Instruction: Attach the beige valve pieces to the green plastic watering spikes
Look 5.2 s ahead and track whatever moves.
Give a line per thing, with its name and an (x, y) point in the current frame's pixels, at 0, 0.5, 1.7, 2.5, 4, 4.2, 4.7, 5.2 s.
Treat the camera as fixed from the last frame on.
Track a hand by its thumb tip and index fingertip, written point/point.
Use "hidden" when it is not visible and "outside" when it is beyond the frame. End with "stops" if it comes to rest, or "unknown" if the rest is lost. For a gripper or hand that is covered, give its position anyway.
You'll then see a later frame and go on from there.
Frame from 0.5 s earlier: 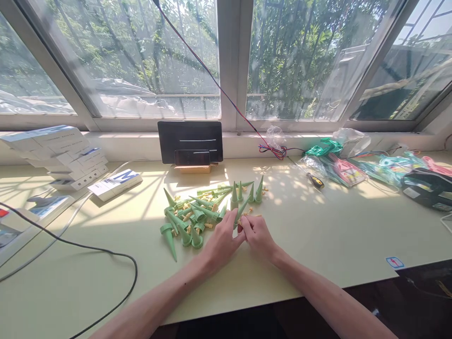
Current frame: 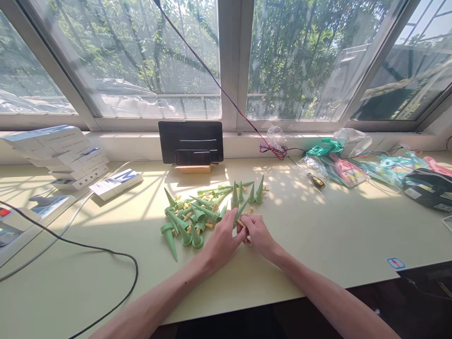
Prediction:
left hand: (242, 226)/(244, 216) (244, 227)/(245, 215) (242, 226)/(244, 215) (245, 226)/(247, 210) (245, 227)/(247, 210) (245, 225)/(247, 208) stops

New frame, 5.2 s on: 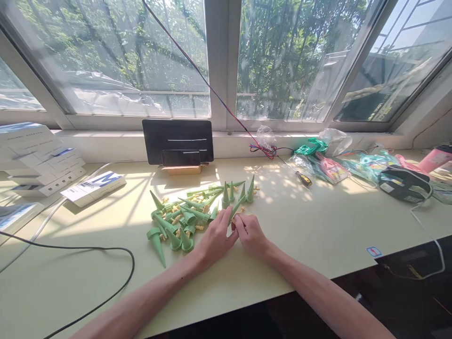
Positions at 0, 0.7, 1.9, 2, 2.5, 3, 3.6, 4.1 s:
green plastic watering spike: (235, 209) (235, 209) (235, 209) (235, 209) (234, 211) (233, 209) (231, 162) (185, 129)
beige valve body: hidden hidden (232, 223) (233, 225) (234, 220) hidden hidden (176, 126)
left hand: (234, 225)/(237, 207) (234, 224)/(237, 207) (234, 223)/(237, 208) (234, 223)/(237, 208) (237, 222)/(237, 211) (236, 216)/(240, 209) (233, 174)/(232, 176) (165, 122)/(192, 137)
right hand: (235, 217)/(236, 232) (235, 216)/(236, 232) (235, 215)/(237, 232) (235, 216)/(237, 232) (239, 214)/(243, 234) (240, 216)/(243, 235) (227, 239)/(232, 252) outside

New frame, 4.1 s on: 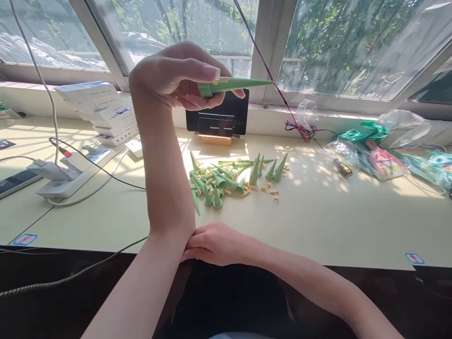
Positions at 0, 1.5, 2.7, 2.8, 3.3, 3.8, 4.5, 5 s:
green plastic watering spike: (230, 85) (251, 146) (256, 188) (255, 188) (250, 186) (250, 186) (250, 189) (251, 194)
beige valve body: (222, 80) hidden (255, 197) (255, 197) (252, 194) (253, 193) (254, 194) (253, 201)
left hand: (212, 74)/(234, 96) (245, 155)/(246, 152) (253, 194)/(257, 189) (253, 193)/(256, 190) (251, 191)/(252, 188) (251, 190)/(251, 186) (253, 192)/(252, 192) (253, 197)/(250, 201)
right hand: (181, 259)/(189, 263) (193, 238)/(199, 245) (269, 182)/(271, 192) (269, 182)/(271, 191) (265, 187)/(267, 193) (272, 184)/(271, 188) (269, 194)/(263, 194) (266, 196)/(265, 198)

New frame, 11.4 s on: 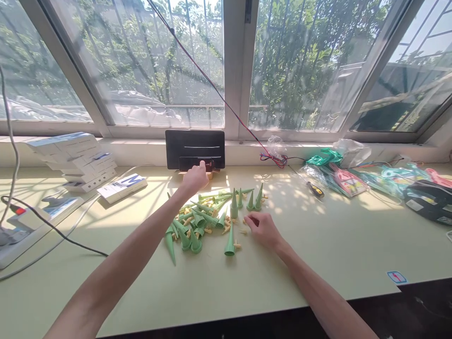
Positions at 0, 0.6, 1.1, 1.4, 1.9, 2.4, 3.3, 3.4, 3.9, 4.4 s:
green plastic watering spike: (230, 241) (233, 242) (232, 237) (231, 239) (230, 241) (230, 241) (230, 241) (230, 241) (231, 236) (231, 211)
beige valve body: (237, 246) (237, 246) (237, 246) (237, 246) (237, 246) (237, 246) (237, 246) (237, 244) (238, 236) (239, 228)
right hand: (246, 218)/(251, 229) (247, 222)/(248, 227) (247, 232)/(251, 235) (246, 228)/(247, 231) (241, 223)/(240, 224) (240, 223)/(239, 223) (242, 220)/(242, 220) (243, 220)/(242, 220) (243, 220)/(242, 219) (245, 216)/(242, 215)

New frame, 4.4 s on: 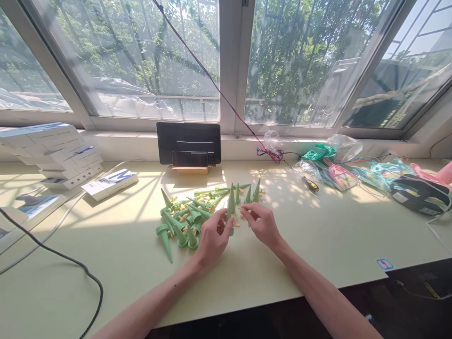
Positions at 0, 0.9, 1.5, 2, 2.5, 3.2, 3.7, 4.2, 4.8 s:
green plastic watering spike: (231, 206) (220, 209) (226, 209) (227, 211) stops
beige valve body: (237, 223) (230, 215) (233, 216) stops
right hand: (243, 211)/(240, 210) (242, 215)/(236, 214) (240, 216)/(236, 214) (239, 217)/(236, 216) (238, 218)/(236, 217) (237, 217)/(237, 218) (239, 215)/(240, 224) (239, 215)/(240, 224) (239, 217)/(237, 221)

